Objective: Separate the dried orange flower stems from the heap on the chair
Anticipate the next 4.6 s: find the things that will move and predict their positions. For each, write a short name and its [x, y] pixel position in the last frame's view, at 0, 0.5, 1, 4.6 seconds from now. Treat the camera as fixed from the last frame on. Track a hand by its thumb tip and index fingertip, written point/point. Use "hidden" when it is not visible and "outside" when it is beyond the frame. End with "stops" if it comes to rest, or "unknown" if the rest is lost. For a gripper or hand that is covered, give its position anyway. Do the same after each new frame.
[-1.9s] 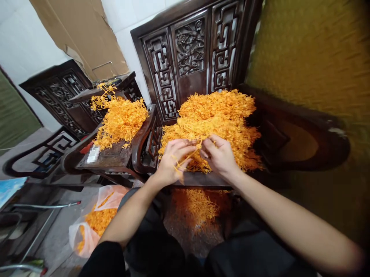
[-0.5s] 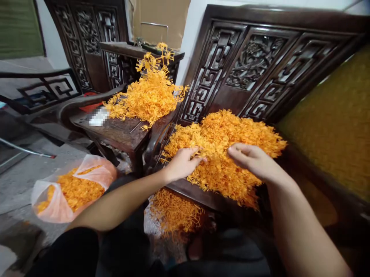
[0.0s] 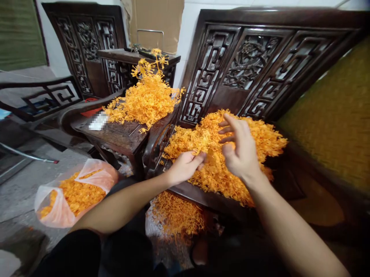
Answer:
branched orange flower stem: [202, 148] [216, 154] [208, 159] [192, 129]
left hand: [206, 155]/[202, 167] [222, 157]/[219, 170] [211, 160]/[206, 173] [209, 133]/[192, 131]
right hand: [216, 142]/[219, 115] [217, 127]/[227, 142] [250, 117]/[254, 131] [241, 110]/[228, 124]

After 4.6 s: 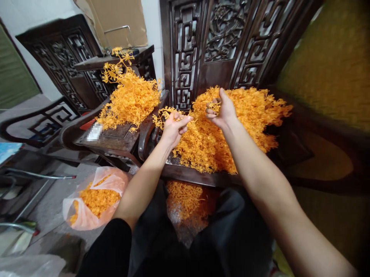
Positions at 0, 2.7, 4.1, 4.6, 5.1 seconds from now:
branched orange flower stem: [176, 117] [192, 160] [181, 154] [170, 160] [172, 158]
left hand: [193, 117]/[178, 119] [194, 146]/[184, 159] [189, 141]/[183, 155] [182, 140]/[169, 152] [183, 138]/[173, 149]
right hand: [224, 84]/[216, 102] [249, 70]/[235, 90] [186, 130]/[183, 131] [205, 129]/[205, 123] [191, 139]/[190, 120]

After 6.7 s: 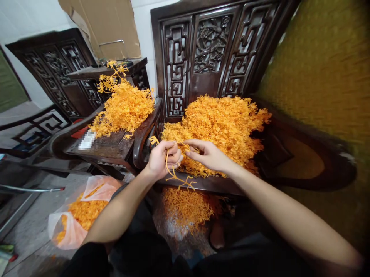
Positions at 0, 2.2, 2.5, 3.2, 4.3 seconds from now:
branched orange flower stem: [170, 162] [191, 170] [178, 155] [178, 152] [174, 177]
left hand: [176, 143]/[168, 154] [195, 170]/[184, 180] [191, 154]/[191, 164] [183, 145]/[187, 149] [186, 158]/[180, 166]
right hand: [185, 152]/[179, 145] [196, 141]/[189, 130] [196, 146]/[196, 151] [187, 160]/[188, 160] unknown

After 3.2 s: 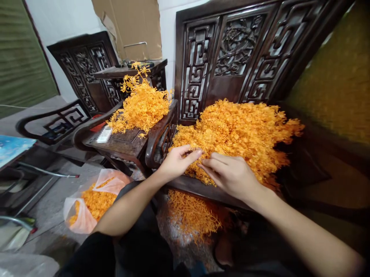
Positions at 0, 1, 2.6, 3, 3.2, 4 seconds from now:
branched orange flower stem: [193, 156] [186, 182] [184, 198] [184, 199] [181, 198] [180, 198]
large heap of dried orange flowers: [237, 138] [237, 138] [237, 138] [237, 138] [237, 138] [198, 143]
left hand: [199, 150]/[202, 154] [201, 164]/[193, 171] [207, 223]/[206, 226] [207, 230]/[206, 230] [206, 226]/[207, 229] [203, 226]/[202, 228]

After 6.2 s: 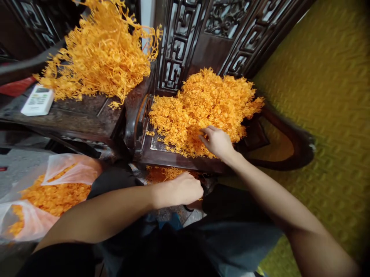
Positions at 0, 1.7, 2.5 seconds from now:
large heap of dried orange flowers: [202, 112] [199, 119] [193, 119]
left hand: [194, 192]/[193, 195] [187, 194]/[185, 195] [188, 193]/[187, 196]
right hand: [200, 135]/[201, 133] [240, 91]/[243, 89] [208, 92]/[219, 83]

